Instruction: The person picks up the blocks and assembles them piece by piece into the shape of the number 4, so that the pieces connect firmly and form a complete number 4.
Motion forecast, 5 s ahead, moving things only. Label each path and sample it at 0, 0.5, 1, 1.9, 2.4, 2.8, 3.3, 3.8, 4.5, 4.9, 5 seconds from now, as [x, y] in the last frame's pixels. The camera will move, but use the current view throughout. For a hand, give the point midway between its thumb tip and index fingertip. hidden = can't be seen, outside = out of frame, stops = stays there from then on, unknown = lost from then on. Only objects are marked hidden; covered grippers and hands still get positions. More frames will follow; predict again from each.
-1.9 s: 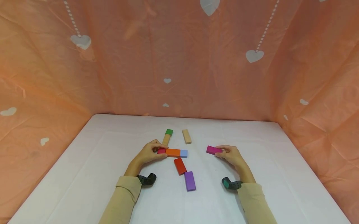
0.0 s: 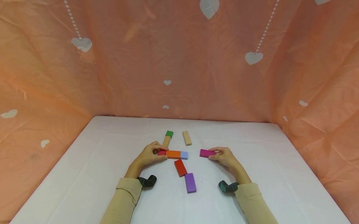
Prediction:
magenta rectangular block: [208, 154] [206, 154] [205, 154] [201, 154] [201, 154] [199, 156] [197, 156] stops
right hand: [207, 154] [206, 154] [204, 154] [200, 155] [200, 155] [198, 156] [197, 156] stops

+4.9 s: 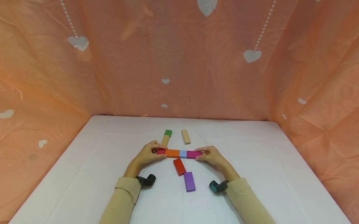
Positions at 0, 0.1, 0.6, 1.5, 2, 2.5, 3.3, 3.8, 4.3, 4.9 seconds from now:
right hand: [194, 155] [194, 154] [195, 149] [189, 139] [186, 134] [184, 132] [184, 134] stops

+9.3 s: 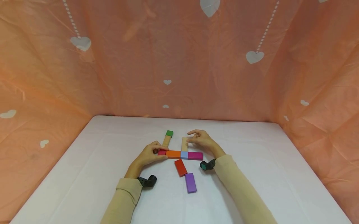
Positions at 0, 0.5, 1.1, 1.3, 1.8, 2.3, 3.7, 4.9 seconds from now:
right hand: [185, 138] [186, 142] [187, 149] [186, 152] [185, 158] [183, 165] stops

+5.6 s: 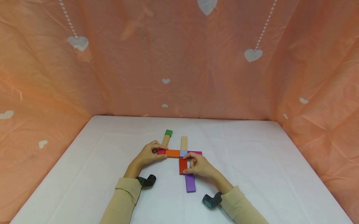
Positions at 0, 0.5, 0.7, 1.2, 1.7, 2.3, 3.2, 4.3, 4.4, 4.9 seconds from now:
right hand: [181, 166] [181, 166] [181, 166] [181, 166] [182, 165] [183, 165] [188, 175] [190, 184] stops

